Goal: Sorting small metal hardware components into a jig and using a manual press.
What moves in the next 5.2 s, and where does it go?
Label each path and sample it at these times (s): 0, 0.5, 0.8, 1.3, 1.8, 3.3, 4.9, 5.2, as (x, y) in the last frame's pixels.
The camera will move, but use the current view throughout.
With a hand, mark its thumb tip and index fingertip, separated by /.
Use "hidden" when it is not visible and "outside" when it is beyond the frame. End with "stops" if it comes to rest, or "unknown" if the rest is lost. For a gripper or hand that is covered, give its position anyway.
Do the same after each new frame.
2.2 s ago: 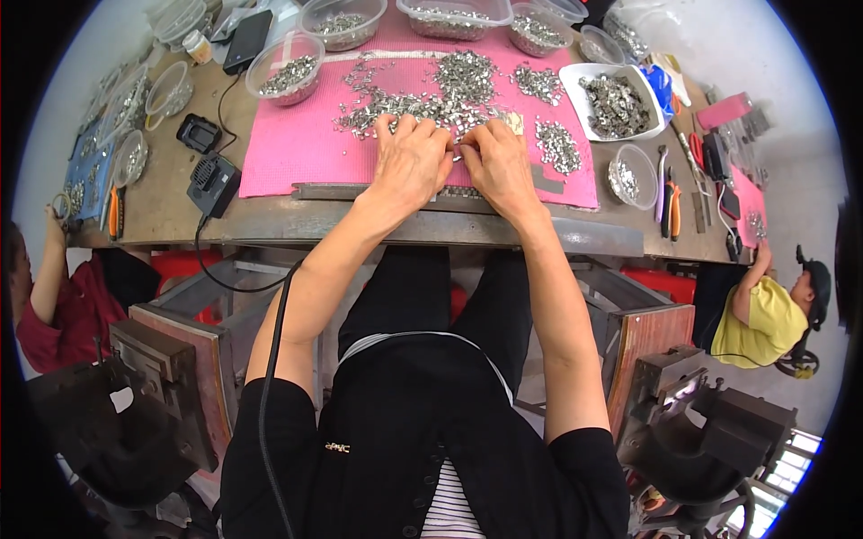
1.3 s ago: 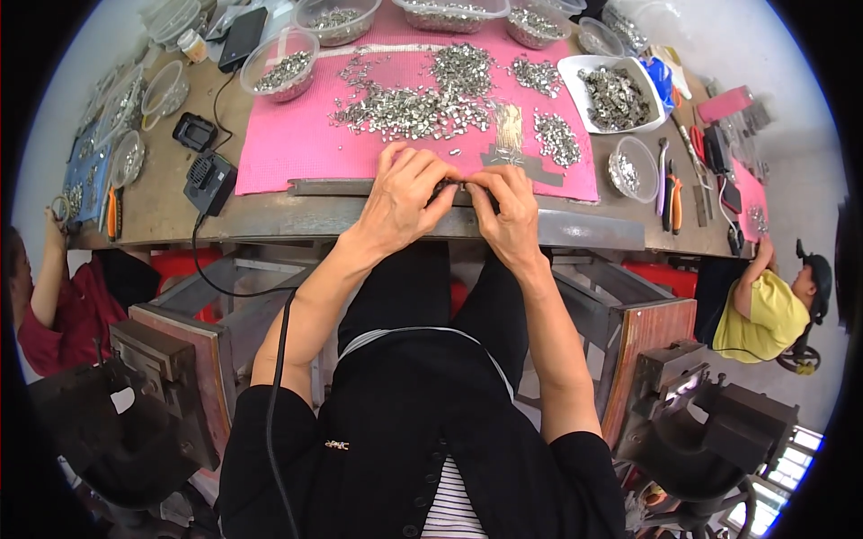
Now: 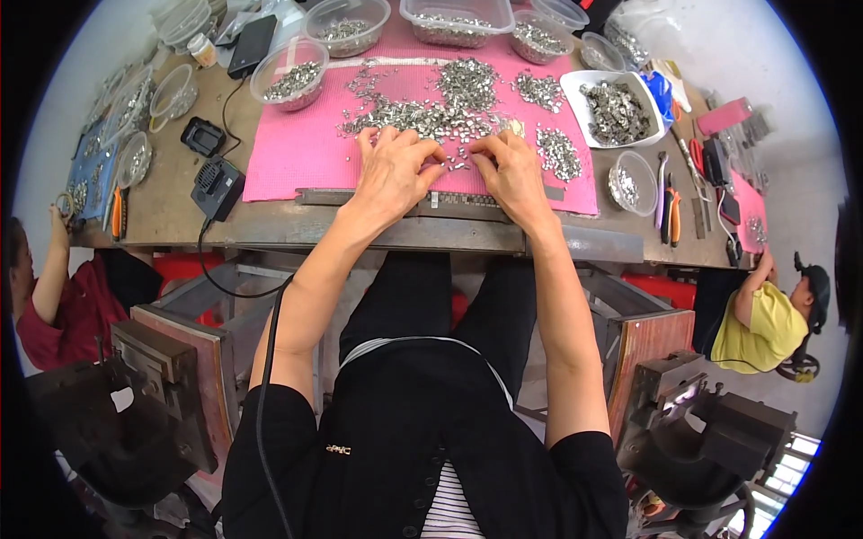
long grooved metal jig bar: (401, 198) (401, 198) (401, 198) (401, 198) (401, 198) (401, 198) (392, 200) (421, 213)
left hand: (439, 168)/(435, 160) (432, 171)/(430, 168) (432, 171)/(430, 166) (462, 191)/(460, 184) (462, 192)/(461, 185) (445, 160)/(439, 156) (329, 213)/(317, 189) (403, 217)/(394, 178)
right hand: (475, 157)/(475, 148) (480, 196)/(482, 192) (474, 179)/(477, 174) (486, 182)/(493, 178) (486, 191)/(491, 186) (464, 153)/(468, 147) (523, 194)/(522, 193) (535, 181)/(534, 180)

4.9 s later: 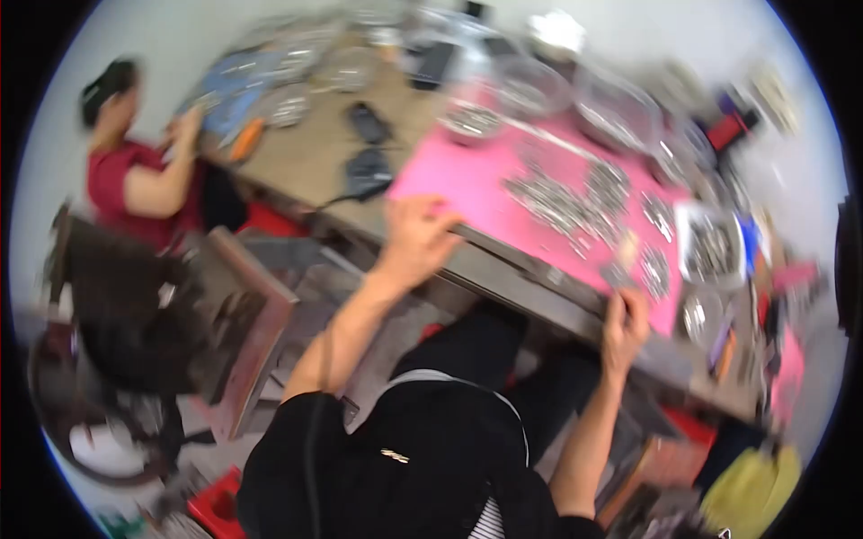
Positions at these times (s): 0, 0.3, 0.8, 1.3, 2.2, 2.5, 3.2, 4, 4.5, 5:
long grooved metal jig bar: (510, 256) (542, 278) (591, 300) (556, 283) (562, 300) (552, 291) (539, 271) (550, 275) (552, 288) (552, 288)
left hand: (454, 244)/(455, 219) (528, 276)/(538, 242) (597, 302)/(600, 285) (571, 300)/(590, 280) (568, 312)/(586, 290) (565, 300)/(579, 278) (560, 291)/(575, 263) (571, 297)/(585, 272) (575, 211)/(579, 204) (569, 175)/(566, 171)
right hand: (616, 294)/(615, 293) (627, 287)/(626, 285) (631, 310)/(627, 305) (644, 253)/(645, 247) (633, 316)/(638, 317) (632, 312)/(638, 309) (630, 301)/(634, 303) (590, 295)/(594, 291) (626, 249)/(627, 243) (623, 204)/(624, 204)

